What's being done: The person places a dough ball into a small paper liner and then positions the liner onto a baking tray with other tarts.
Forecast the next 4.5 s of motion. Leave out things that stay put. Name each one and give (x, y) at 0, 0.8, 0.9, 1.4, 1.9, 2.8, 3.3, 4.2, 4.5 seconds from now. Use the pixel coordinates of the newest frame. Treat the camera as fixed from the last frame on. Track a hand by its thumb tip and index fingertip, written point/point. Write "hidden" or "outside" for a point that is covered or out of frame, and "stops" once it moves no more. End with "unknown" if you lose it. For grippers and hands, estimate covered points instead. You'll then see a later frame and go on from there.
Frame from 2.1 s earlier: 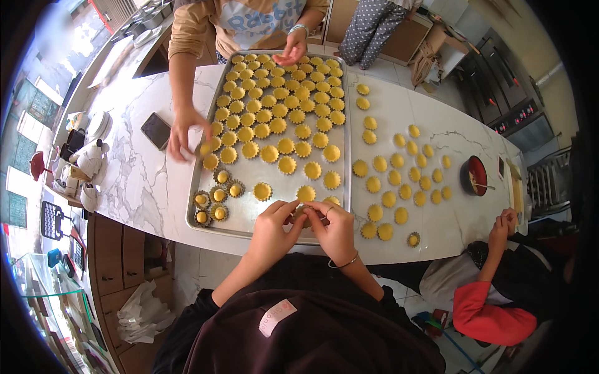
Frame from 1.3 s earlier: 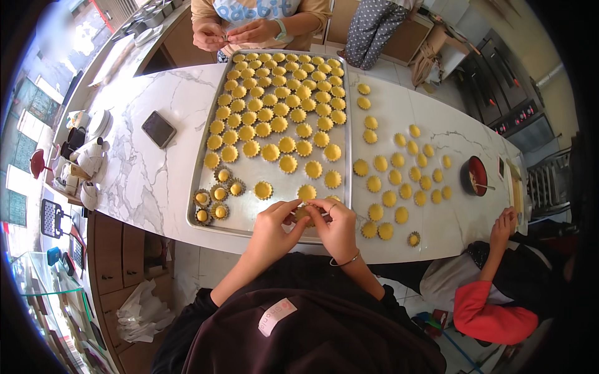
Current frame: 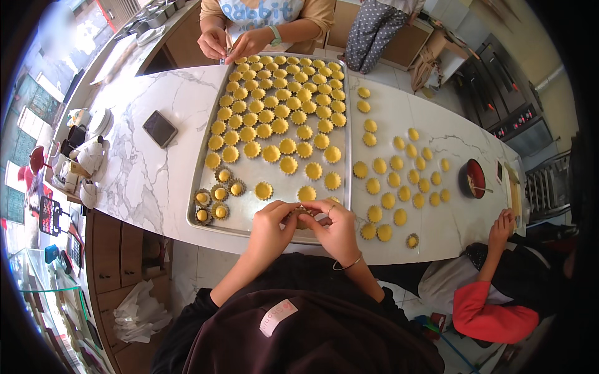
right hand: (306, 214)/(306, 202) (304, 214)/(304, 206) (306, 211)/(307, 203) (307, 211)/(310, 201) (304, 212)/(305, 195) (331, 209)/(306, 191) (318, 203)/(304, 200) (306, 213)/(307, 203) (302, 222)/(302, 210)

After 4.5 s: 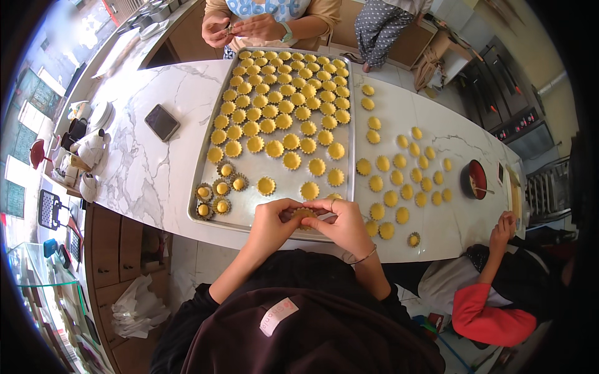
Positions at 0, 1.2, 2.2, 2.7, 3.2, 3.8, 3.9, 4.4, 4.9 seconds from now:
left hand: (304, 215)/(302, 207) (300, 216)/(303, 204) (302, 210)/(299, 198) (298, 207)/(296, 197) (297, 207)/(297, 199) (303, 223)/(301, 191) (302, 223)/(302, 195) stops
right hand: (305, 218)/(306, 206) (312, 206)/(312, 199) (310, 205)/(308, 195) (309, 206)/(304, 194) (309, 205)/(304, 192) (317, 208)/(310, 189) (318, 205)/(310, 186) (350, 200)/(315, 187) (343, 223)/(317, 187)

